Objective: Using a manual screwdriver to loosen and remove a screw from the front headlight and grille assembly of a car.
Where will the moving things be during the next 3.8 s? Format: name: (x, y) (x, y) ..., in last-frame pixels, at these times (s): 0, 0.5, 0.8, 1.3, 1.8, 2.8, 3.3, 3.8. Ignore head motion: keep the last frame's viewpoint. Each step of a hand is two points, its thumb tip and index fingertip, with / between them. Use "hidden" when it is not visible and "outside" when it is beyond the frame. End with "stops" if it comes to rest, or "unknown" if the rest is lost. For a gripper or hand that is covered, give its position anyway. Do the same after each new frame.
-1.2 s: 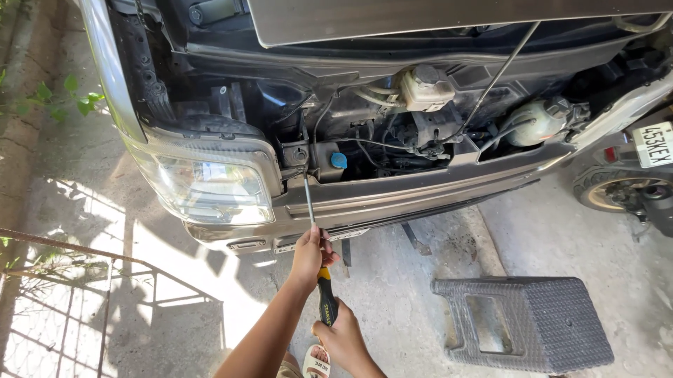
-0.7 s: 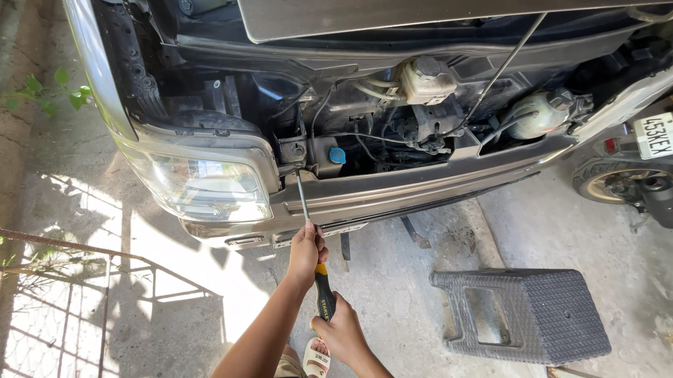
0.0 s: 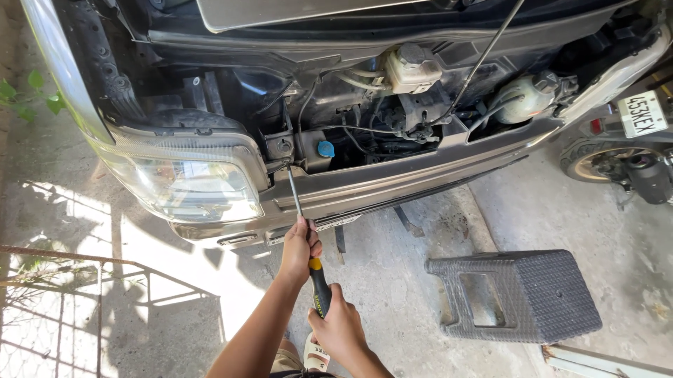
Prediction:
long screwdriver with black and yellow handle: (312, 254) (310, 253) (318, 247) (310, 253) (309, 253) (337, 299) (321, 303) (280, 276)
left hand: (301, 216)/(313, 230) (299, 214)/(312, 227) (301, 211)/(319, 222) (298, 213)/(308, 231) (299, 214)/(311, 234) (322, 247)/(334, 264) (272, 236)/(283, 236) (191, 189)/(216, 193)
right hand: (311, 309)/(322, 298) (302, 307)/(309, 302) (319, 297)/(324, 298) (303, 299)/(309, 299) (302, 310)/(311, 309) (324, 345)/(342, 342) (330, 345)/(340, 338) (339, 349)/(330, 304)

